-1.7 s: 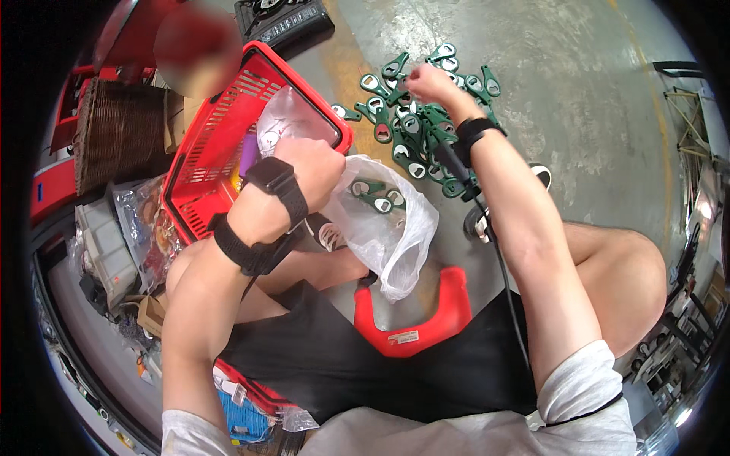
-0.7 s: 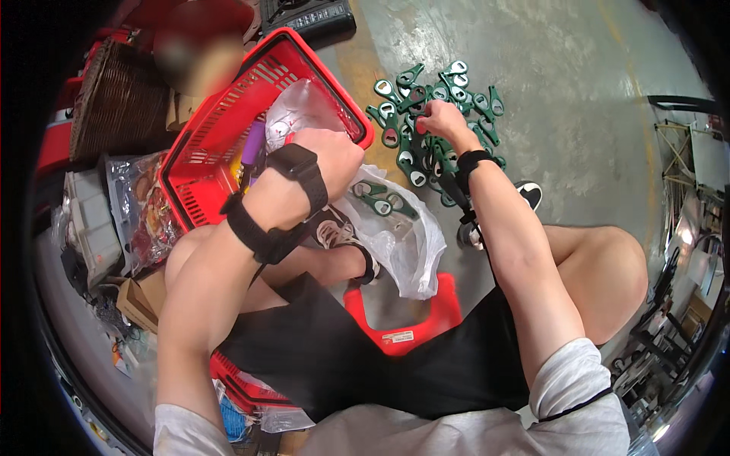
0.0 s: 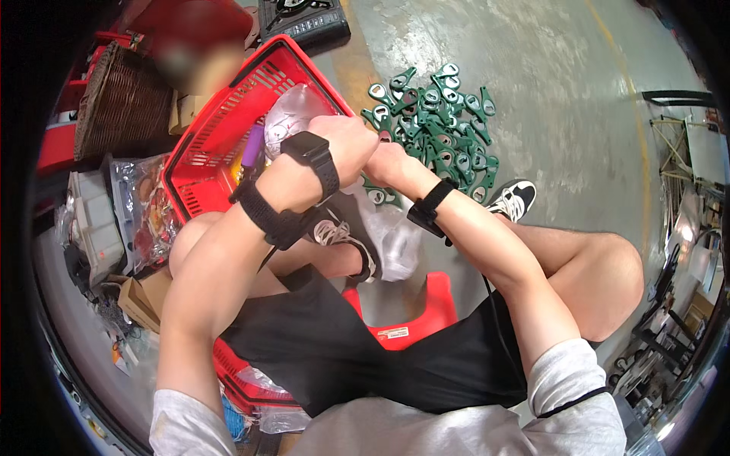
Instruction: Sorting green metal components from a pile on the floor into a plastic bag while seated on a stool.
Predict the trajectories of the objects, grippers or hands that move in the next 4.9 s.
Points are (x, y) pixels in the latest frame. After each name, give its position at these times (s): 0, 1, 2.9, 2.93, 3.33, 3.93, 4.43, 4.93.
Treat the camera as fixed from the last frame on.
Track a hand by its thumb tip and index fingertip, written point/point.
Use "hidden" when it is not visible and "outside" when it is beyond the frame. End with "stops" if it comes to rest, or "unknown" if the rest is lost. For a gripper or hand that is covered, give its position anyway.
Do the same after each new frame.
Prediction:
translucent white plastic bag: (388, 234) (382, 205) (380, 206) (380, 203) (374, 203) (364, 193) (378, 185) (375, 207)
green bottle opener: (354, 110) (354, 110) (354, 110) (354, 110) (354, 110) (340, 107) (367, 86) (393, 107)
left hand: (322, 165)/(323, 164) (335, 166)/(334, 165) (317, 166)/(319, 161) (317, 170)/(319, 165) (332, 192)/(339, 182) (333, 181)/(333, 178) (334, 157)/(335, 155) (322, 149)/(323, 147)
right hand: (359, 174)/(357, 172) (429, 144)/(439, 135) (394, 125)/(396, 123) (393, 129)/(395, 125) (355, 114)/(358, 108) (347, 121)/(349, 117) (357, 88)/(366, 89) (386, 92)/(389, 96)

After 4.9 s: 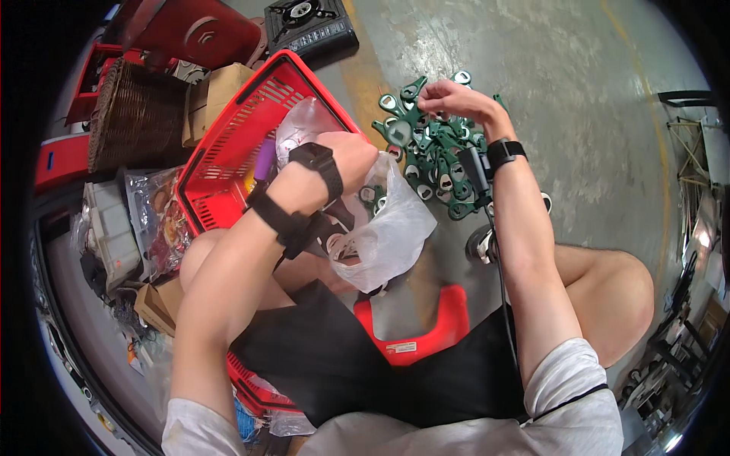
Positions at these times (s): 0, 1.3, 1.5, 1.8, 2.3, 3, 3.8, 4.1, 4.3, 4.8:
translucent white plastic bag: (386, 228) (400, 206) (400, 200) (399, 182) (400, 200) (405, 214) (391, 224) (391, 222) stops
green bottle opener: hidden hidden hidden hidden hidden (423, 165) (393, 198) (390, 206) hidden hidden
left hand: (333, 169)/(335, 167) (337, 158)/(339, 156) (331, 158)/(333, 156) (314, 178)/(316, 176) (341, 155)/(341, 155) (348, 166)/(347, 167) (323, 176)/(323, 176) (327, 174)/(327, 173) (331, 173)/(332, 173) (351, 178)/(352, 176)
right hand: (399, 107)/(403, 111) (410, 192)/(421, 185) (426, 173)/(425, 171) (416, 133)/(422, 142) (440, 201)/(444, 200) (420, 177)/(422, 171) (375, 191)/(386, 183) (378, 172)/(384, 178) (398, 133)/(406, 137) (400, 162)/(404, 146)

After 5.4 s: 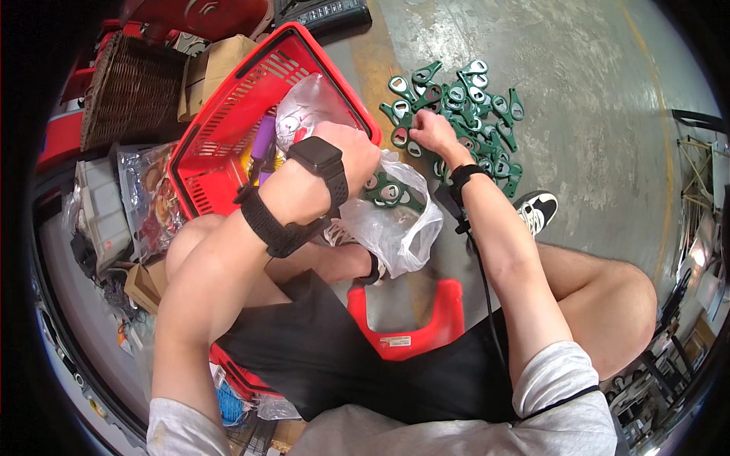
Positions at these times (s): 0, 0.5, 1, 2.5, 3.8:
translucent white plastic bag: (394, 217) (403, 217) (410, 210) (382, 224) (436, 201)
green bottle opener: (415, 125) (406, 169) (428, 195) hidden hidden
left hand: (345, 163)/(346, 161) (324, 164)/(327, 161) (345, 161)/(350, 158) (343, 157)/(351, 150) (369, 105)/(368, 109)
right hand: (398, 133)/(406, 127) (376, 148)/(374, 142) (447, 106)/(456, 110) (407, 141)/(420, 137) (506, 195)/(504, 187)

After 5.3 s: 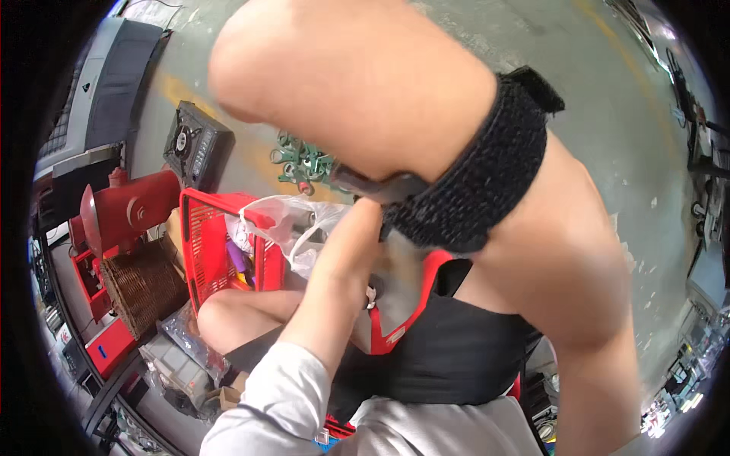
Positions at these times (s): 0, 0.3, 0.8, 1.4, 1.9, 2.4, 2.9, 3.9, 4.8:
translucent white plastic bag: (299, 231) (299, 249) (332, 250) (329, 248) (310, 248) (319, 253) (294, 270) (284, 281) (300, 262)
left hand: (416, 157)/(406, 150) (403, 173)/(394, 166) (343, 203)/(338, 197) (288, 255)/(286, 251) (317, 275)/(319, 260) (257, 250)/(251, 244) (249, 257)/(252, 254) (241, 279)/(240, 276) (241, 269)/(245, 268)
right hand: (203, 132)/(194, 118) (231, 199)/(213, 167) (170, 185)/(157, 174) (206, 196)/(195, 189) (249, 186)/(240, 180) (241, 250)/(236, 244) (290, 283)/(288, 278) (303, 277)/(304, 266) (359, 202)/(358, 193)

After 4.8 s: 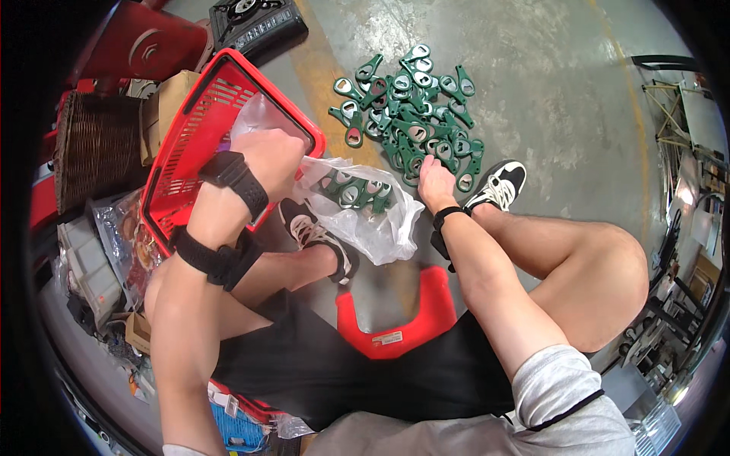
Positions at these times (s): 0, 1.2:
translucent white plastic bag: (363, 209) (347, 230)
green bottle opener: (431, 155) (376, 139)
left hand: (264, 174)/(268, 174) (259, 191)/(258, 190)
right hand: (414, 174)/(419, 164) (363, 139)/(366, 146)

